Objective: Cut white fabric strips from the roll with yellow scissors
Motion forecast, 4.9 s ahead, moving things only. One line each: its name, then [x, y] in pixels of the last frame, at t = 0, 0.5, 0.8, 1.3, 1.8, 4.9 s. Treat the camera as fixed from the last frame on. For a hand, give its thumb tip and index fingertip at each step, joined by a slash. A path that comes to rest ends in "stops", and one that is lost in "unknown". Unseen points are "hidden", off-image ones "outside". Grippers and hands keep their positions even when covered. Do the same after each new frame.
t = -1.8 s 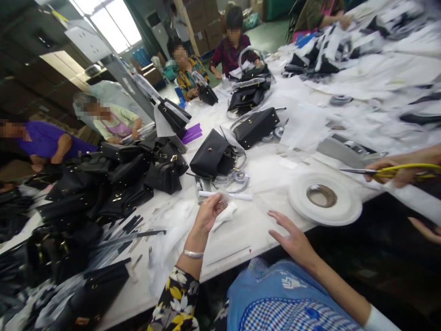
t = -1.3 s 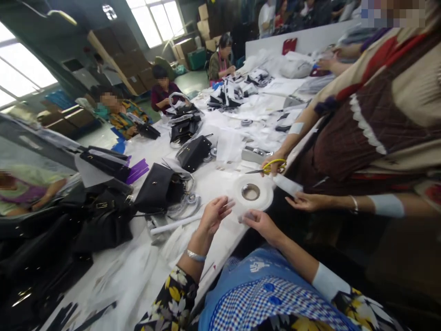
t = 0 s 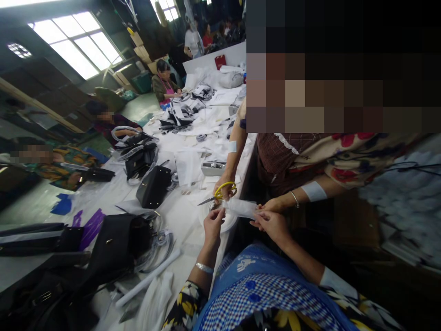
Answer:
translucent white fabric strip: [240, 209] [239, 209] [238, 214] [235, 217] [230, 224] hidden
left hand: [225, 208]/[225, 211] [224, 210]/[223, 212] [223, 211]/[222, 214] [220, 215]/[220, 217] [212, 223]/[218, 222] unknown
right hand: [254, 213]/[254, 218] [253, 214]/[253, 218] [253, 215]/[253, 221] [251, 217]/[251, 223] [243, 225]/[244, 230] [261, 248]/[255, 249]

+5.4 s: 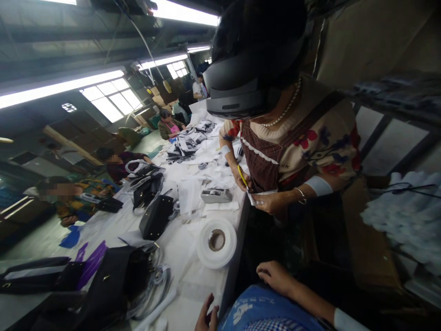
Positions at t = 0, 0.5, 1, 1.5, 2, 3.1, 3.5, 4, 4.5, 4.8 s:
white fabric strip: [258, 197] [258, 197] [258, 197] [258, 197] [258, 197] [207, 285] outside outside outside outside
left hand: [218, 303]/[215, 294] [212, 303]/[211, 290] [215, 294]/[212, 287] [238, 258]/[237, 252] [252, 222]/[245, 213] [207, 282]/[216, 285] outside outside outside outside
right hand: [260, 273]/[257, 278] [263, 253]/[262, 252] [259, 240]/[258, 241] [271, 223]/[268, 220] [260, 201]/[257, 189] [216, 282]/[219, 283] [185, 324]/[192, 321] outside outside/[155, 324] outside

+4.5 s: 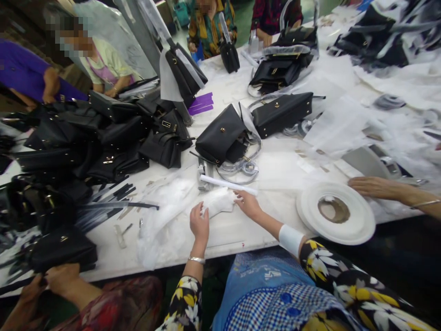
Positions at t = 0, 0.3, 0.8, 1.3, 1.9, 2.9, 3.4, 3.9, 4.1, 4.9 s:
short white fabric strip: hidden hidden [355, 168] [355, 168] [355, 168] [375, 228] [385, 235] [384, 240] [380, 242] [394, 251]
left hand: [207, 210]/[204, 202] [220, 211]/[220, 204] [225, 215]/[223, 206] [277, 217]/[273, 207] [355, 215]/[350, 205] [372, 224]/[359, 214] [391, 233]/[378, 223] [382, 232]/[365, 228] [377, 234]/[363, 231] [382, 242]/[369, 240]
right hand: [235, 201]/[233, 192] [243, 217]/[239, 211] [273, 240]/[266, 234] [329, 252]/[320, 244] [384, 276]/[362, 260] [386, 298]/[366, 284] [383, 249]/[376, 244] [390, 240]/[368, 236] [386, 240]/[369, 240] [388, 245]/[373, 250]

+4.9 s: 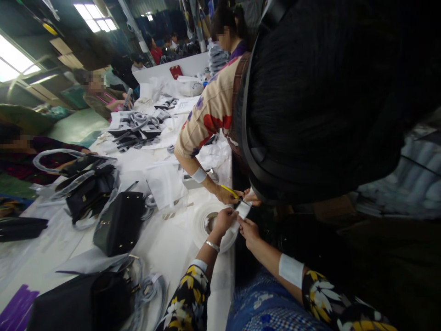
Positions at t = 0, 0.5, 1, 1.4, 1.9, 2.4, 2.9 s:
short white fabric strip: [241, 211] [240, 212] [235, 217] [219, 246] outside outside outside
left hand: [237, 212]/[236, 217] [235, 212]/[235, 216] [230, 217]/[231, 220] [214, 240]/[219, 245] outside outside outside
right hand: [236, 215]/[240, 222] [236, 216]/[239, 221] [231, 220]/[235, 225] [218, 244]/[223, 247] [203, 329]/[207, 326] [208, 317]/[210, 312] [216, 299]/[218, 297]

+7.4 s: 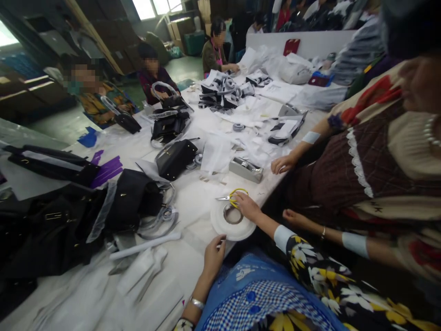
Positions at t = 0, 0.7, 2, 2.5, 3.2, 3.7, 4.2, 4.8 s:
yellow-handled scissors: [233, 198] [269, 214] hidden [283, 261] [294, 236] [289, 234] [287, 232] hidden
left hand: [224, 241]/[226, 236] [243, 239]/[243, 221] [247, 235]/[246, 212] [248, 237]/[249, 217] [249, 237]/[244, 214] stops
right hand: [239, 204]/[233, 197] [264, 216]/[267, 206] unknown

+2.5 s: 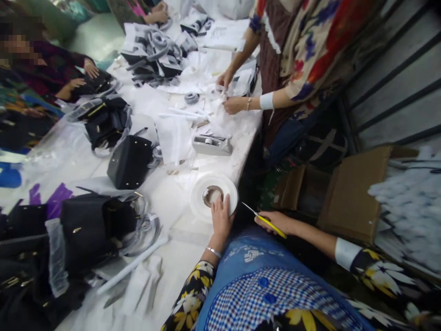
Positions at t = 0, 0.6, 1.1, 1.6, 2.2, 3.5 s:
yellow-handled scissors: [267, 222] [272, 197] [267, 197] [264, 196] hidden [265, 206]
right hand: [254, 221]/[258, 225] [255, 208]/[262, 200] [242, 202]/[258, 206] [237, 208]/[255, 209] unknown

